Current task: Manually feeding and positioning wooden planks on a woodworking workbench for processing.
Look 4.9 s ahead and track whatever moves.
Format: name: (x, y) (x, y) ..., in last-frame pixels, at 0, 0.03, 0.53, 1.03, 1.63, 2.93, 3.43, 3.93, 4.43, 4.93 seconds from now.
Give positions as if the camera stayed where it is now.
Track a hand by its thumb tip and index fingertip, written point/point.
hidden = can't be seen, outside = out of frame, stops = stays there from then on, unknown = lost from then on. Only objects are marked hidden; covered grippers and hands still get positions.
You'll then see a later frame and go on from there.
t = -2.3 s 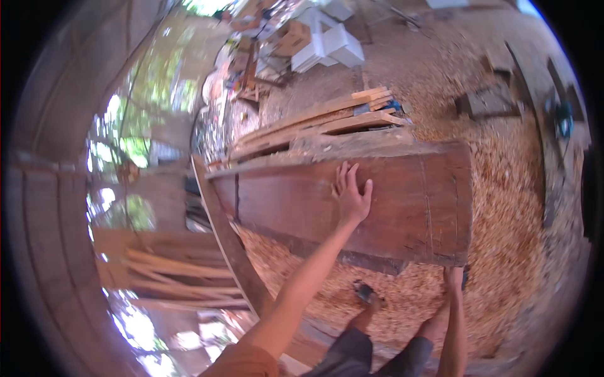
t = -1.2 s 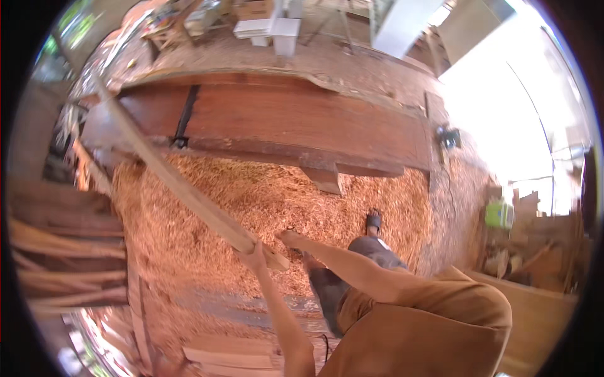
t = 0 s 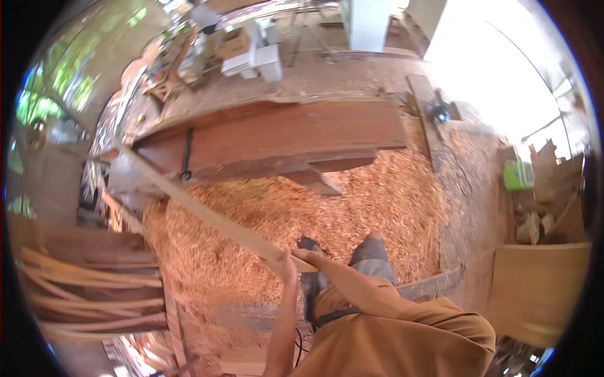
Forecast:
long wooden plank: (203, 213) (206, 212) (257, 209) (320, 184) (404, 145) (482, 137) (478, 131) (479, 137) (477, 125) (476, 122)
left hand: (288, 245)/(261, 252) (289, 246)/(261, 252) (322, 245)/(294, 251) (326, 202)/(306, 211) (417, 166)/(398, 179) (484, 152)/(478, 156) (481, 146)/(473, 159) (478, 154)/(470, 164) (473, 141)/(465, 152) (471, 134)/(466, 136)
right hand: (289, 249)/(295, 256) (291, 250)/(296, 257) (320, 251)/(322, 261) (403, 224)/(404, 226) (458, 178)/(454, 186) (509, 146)/(508, 149) (512, 139)/(512, 140) (513, 151)/(511, 159) (522, 137)/(520, 145) (519, 143)/(521, 150)

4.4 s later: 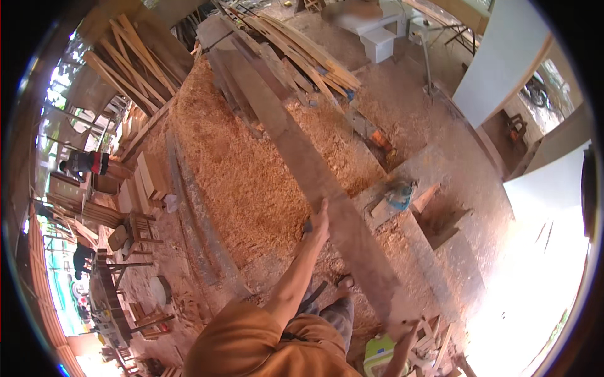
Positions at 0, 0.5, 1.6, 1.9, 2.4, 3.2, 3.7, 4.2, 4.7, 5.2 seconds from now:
long wooden plank: (307, 170) (307, 163) (293, 131) (282, 110) (284, 96) (262, 77) (252, 64) (248, 56) (245, 52) (239, 47)
left hand: (324, 201)/(319, 207) (330, 193)/(312, 180) (319, 149)/(312, 134) (301, 119)/(293, 106) unknown
right hand: (420, 322)/(408, 325) (409, 320)/(400, 329) (404, 285)/(394, 290) (389, 250)/(381, 258) (368, 202)/(362, 213) (352, 175)/(346, 189) (329, 141)/(325, 159) (309, 117)/(308, 132) (297, 118)/(298, 125) (277, 92)/(280, 99)

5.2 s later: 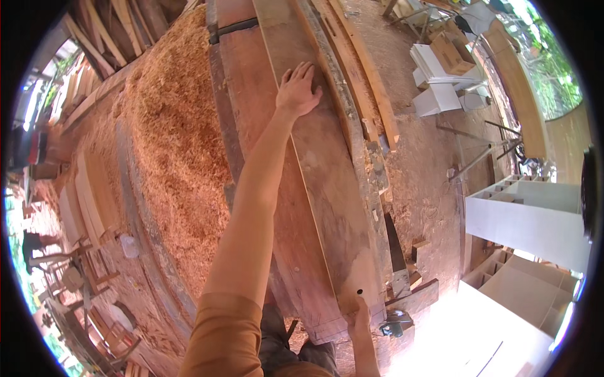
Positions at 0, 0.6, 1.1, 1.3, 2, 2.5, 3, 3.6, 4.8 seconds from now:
long wooden plank: (302, 90) (320, 128) (303, 101) (299, 70) (286, 44) (281, 27) (270, 18) (245, 14) (185, 6)
left hand: (318, 87)/(311, 65) (339, 154)/(333, 124) (323, 120)/(319, 93) (316, 93)/(311, 69) (252, 150)/(232, 130) unknown
right hand: (358, 297)/(352, 294) (342, 283)/(348, 267) (326, 252)/(331, 232) (318, 227)/(325, 204) (295, 137)/(302, 117) (288, 113)/(295, 91) (283, 89)/(290, 69) (255, 85)/(264, 65) (172, 96)/(183, 74)

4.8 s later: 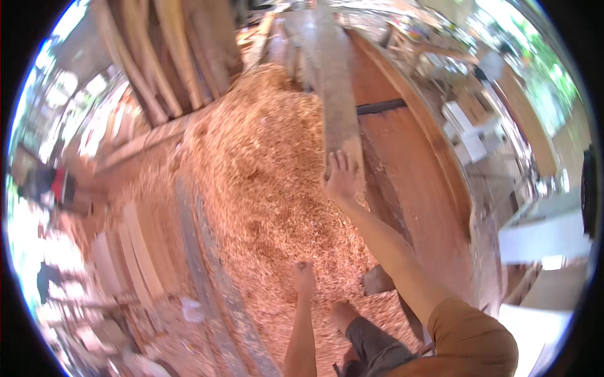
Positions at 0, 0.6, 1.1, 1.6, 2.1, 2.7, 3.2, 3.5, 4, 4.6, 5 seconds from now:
long wooden plank: (335, 80) (328, 84) (300, 113) (295, 166) (297, 194) (291, 192) (282, 195) (275, 189) (267, 191) (279, 171) (286, 183)
left hand: (305, 259)/(300, 260) (329, 167)/(330, 168) (279, 219)/(281, 217) (277, 325)/(257, 311) (295, 304)/(280, 277) (303, 311)/(287, 289) (308, 307)/(290, 277) (302, 303)/(288, 274) (303, 314)/(279, 282) (298, 317)/(280, 285) (297, 308)/(276, 282)
right hand: (320, 172)/(330, 151) (334, 175)/(358, 165) (288, 224)/(312, 221) (282, 303)/(276, 302) (297, 309)/(287, 307) (306, 306)/(296, 307) unknown

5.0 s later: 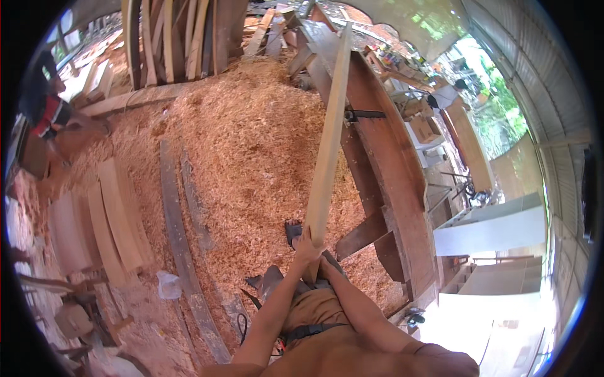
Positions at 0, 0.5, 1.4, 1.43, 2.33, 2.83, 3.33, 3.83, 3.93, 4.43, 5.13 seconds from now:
long wooden plank: (329, 146) (326, 149) (326, 148) (324, 148) (326, 141) (331, 144) (325, 138) (316, 134) (320, 137) (316, 143) (313, 142)
left hand: (324, 244)/(303, 225) (305, 246)/(300, 246) (310, 247)/(308, 245) (308, 246)/(306, 244) (304, 253)/(288, 247) (298, 250)/(297, 253) (274, 241)/(278, 247) (268, 243)/(280, 246) (271, 243)/(282, 246) (267, 244)/(277, 247) (267, 241)/(276, 243)

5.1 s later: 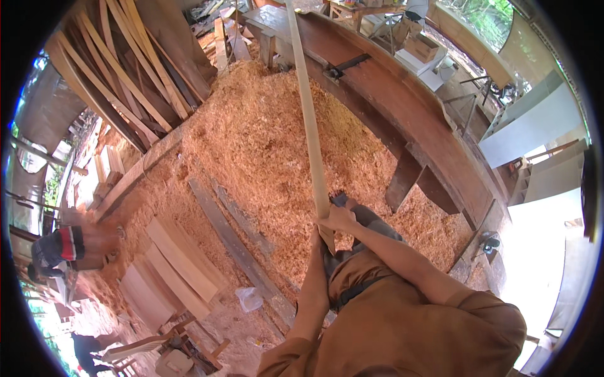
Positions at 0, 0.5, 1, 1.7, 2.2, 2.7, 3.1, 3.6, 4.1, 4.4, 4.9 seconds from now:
long wooden plank: (309, 118) (315, 126) (313, 124) (302, 121) (330, 109) (344, 101) (358, 126) (393, 159) (435, 195) (442, 214) (463, 228)
left hand: (314, 224)/(324, 222) (317, 222)/(328, 221) (315, 222)/(326, 220) (313, 234)/(321, 229) (341, 225)/(346, 221) (366, 220)/(370, 217) (379, 239)/(382, 234) (409, 272)/(408, 265) (442, 281)/(438, 275) (451, 288)/(447, 282) (460, 298)/(457, 291)
right hand: (314, 223)/(332, 212) (323, 212)/(335, 207) (306, 211)/(329, 197) (333, 185)/(331, 197) unknown

